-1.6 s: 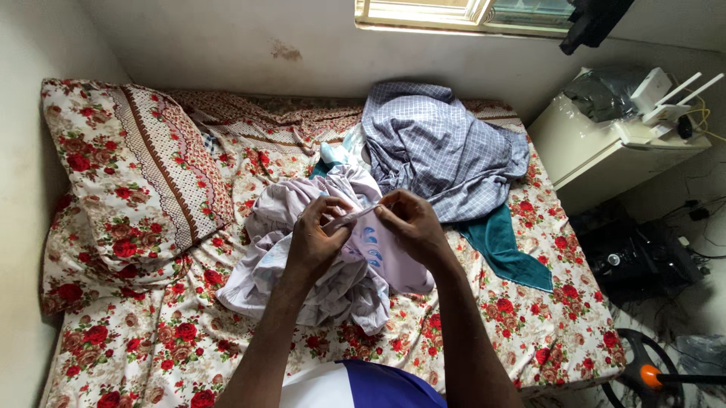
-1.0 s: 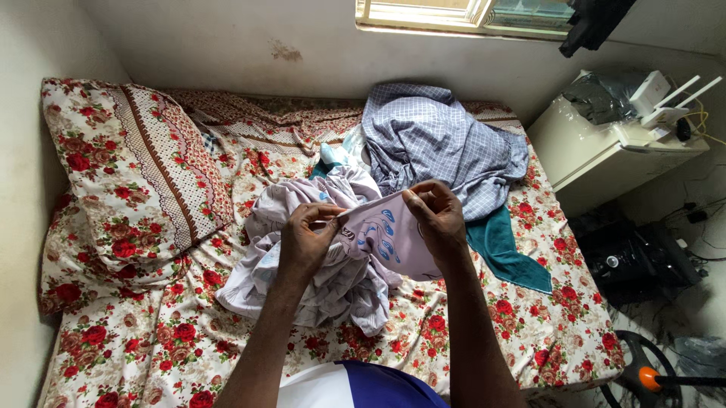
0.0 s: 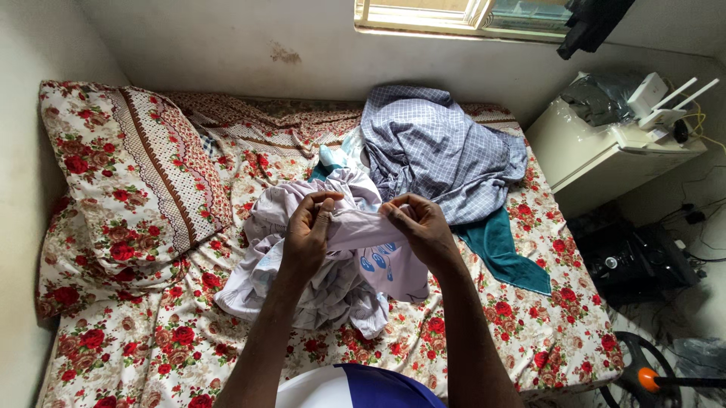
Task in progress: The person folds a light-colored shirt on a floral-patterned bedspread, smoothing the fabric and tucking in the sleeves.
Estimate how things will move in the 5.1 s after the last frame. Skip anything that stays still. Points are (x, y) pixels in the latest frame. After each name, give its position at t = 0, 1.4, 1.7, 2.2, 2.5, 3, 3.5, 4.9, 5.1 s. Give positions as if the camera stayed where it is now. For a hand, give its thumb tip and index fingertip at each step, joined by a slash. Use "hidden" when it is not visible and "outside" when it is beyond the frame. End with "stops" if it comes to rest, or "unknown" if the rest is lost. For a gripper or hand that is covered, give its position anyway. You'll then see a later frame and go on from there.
left hand: (329, 203)/(341, 199) (343, 217)/(354, 217) (340, 210)/(353, 208) (341, 215)/(348, 231) (339, 215)/(347, 237) (325, 206)/(332, 223) (325, 206)/(345, 218) (312, 214)/(320, 235) (325, 215)/(334, 232)
right hand: (386, 210)/(382, 210) (375, 217)/(373, 226) (377, 215)/(374, 228) (372, 221)/(369, 233) (373, 218)/(370, 231) (372, 227)/(371, 237) (369, 227)/(368, 234) (358, 231)/(355, 237) (357, 229)/(352, 236)

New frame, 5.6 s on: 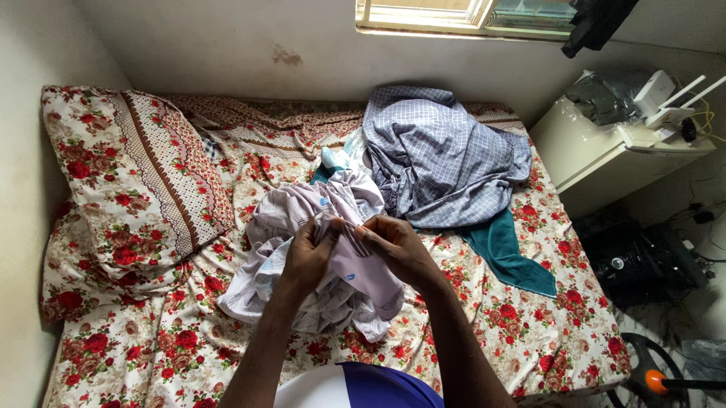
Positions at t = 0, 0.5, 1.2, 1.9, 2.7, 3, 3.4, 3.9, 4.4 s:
left hand: (336, 224)/(333, 245) (313, 218)/(323, 228) (350, 234)/(354, 244) (328, 216)/(332, 241) (341, 225)/(343, 246) (328, 221)/(334, 243) (359, 243)/(347, 237) (338, 223)/(341, 232) (332, 222)/(340, 232)

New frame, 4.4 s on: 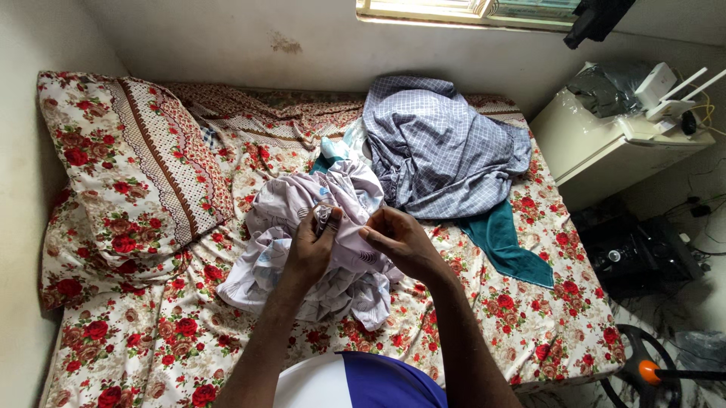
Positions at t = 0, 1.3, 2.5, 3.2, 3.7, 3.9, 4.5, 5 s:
pale lavender printed cloth: (344, 253) (343, 254) (322, 224) (354, 243) (359, 256) (358, 255) (365, 216) (359, 233)
left hand: (332, 214)/(340, 225) (340, 219)/(345, 236) (371, 253)/(359, 262) (349, 222)/(347, 233) (362, 243)/(350, 254) (355, 244)/(347, 254) (368, 238)/(357, 247) (331, 209)/(331, 232)
right hand: (362, 233)/(368, 235) (361, 237)/(369, 239) (340, 252)/(339, 255) (455, 155)/(433, 140) (404, 214)/(410, 206) (418, 194)/(417, 200) (569, 154)/(551, 138) (566, 141)/(552, 133)

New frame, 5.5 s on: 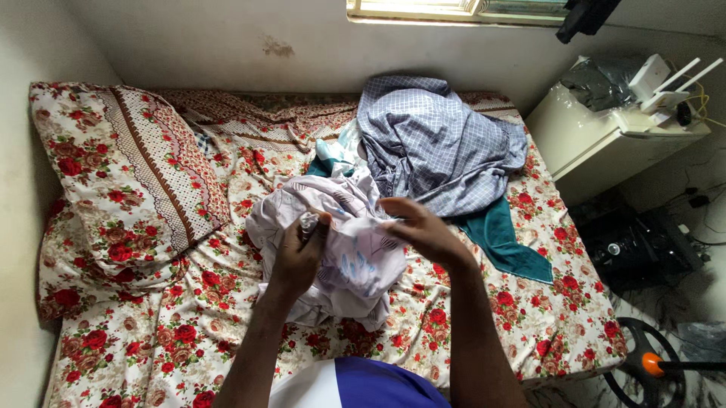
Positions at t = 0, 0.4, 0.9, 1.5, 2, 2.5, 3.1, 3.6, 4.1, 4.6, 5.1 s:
left hand: (326, 218)/(325, 236) (326, 223)/(332, 236) (347, 242)/(333, 237) (321, 224)/(326, 226) (325, 219)/(327, 236) (345, 236)/(339, 237) (323, 224)/(329, 235) (352, 243)/(348, 239) (328, 227)/(327, 236) (344, 238)/(340, 234) (339, 236)/(330, 240)
right hand: (384, 227)/(380, 206) (355, 247)/(353, 245) (361, 229)/(356, 229) (359, 237)/(360, 241) stops

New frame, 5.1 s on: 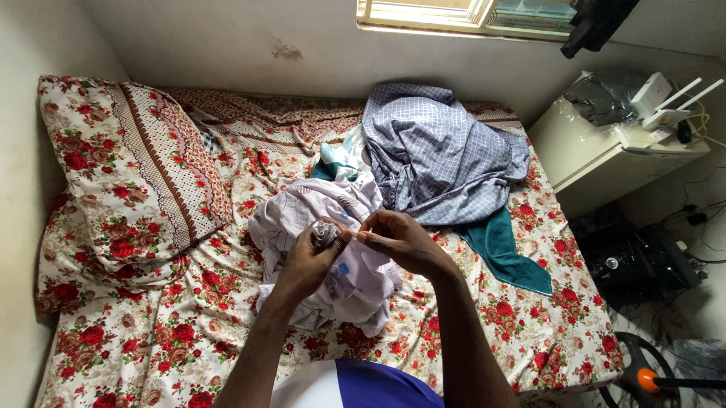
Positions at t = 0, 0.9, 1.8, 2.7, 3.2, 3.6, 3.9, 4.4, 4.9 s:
left hand: (345, 238)/(334, 242) (359, 248)/(349, 254) (338, 233)/(343, 241) (333, 225)/(334, 239) (358, 249)/(353, 248) (349, 237)/(346, 243) (340, 230)/(340, 236) (357, 247)/(351, 246) (349, 238)/(346, 239)

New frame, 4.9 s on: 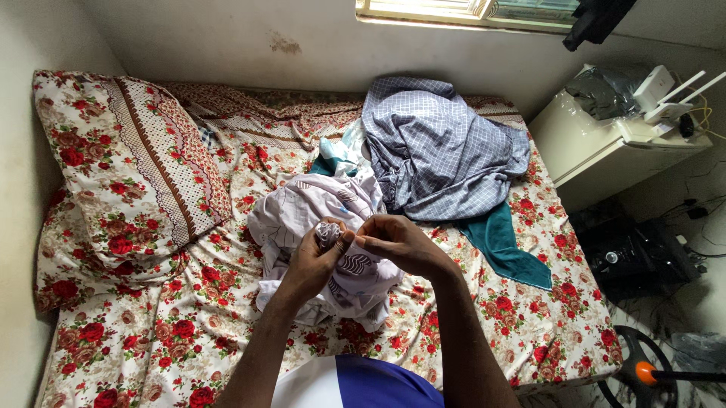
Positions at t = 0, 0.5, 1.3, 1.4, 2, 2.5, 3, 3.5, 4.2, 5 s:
left hand: (348, 236)/(345, 236) (337, 226)/(337, 232) (353, 240)/(352, 245) (351, 239)/(349, 246) (334, 226)/(334, 237) (357, 255)/(350, 233) (343, 257)/(346, 233) (339, 231)/(338, 235) (360, 250)/(348, 243) (345, 233)/(340, 240)
right hand: (359, 242)/(361, 247) (363, 240)/(367, 239) (361, 239)/(362, 241) (360, 242)/(361, 243) (359, 256)/(361, 257) (363, 240)/(361, 243) (362, 244)/(361, 245) (359, 255)/(361, 257) (359, 239)/(356, 242) (354, 262)/(358, 260)

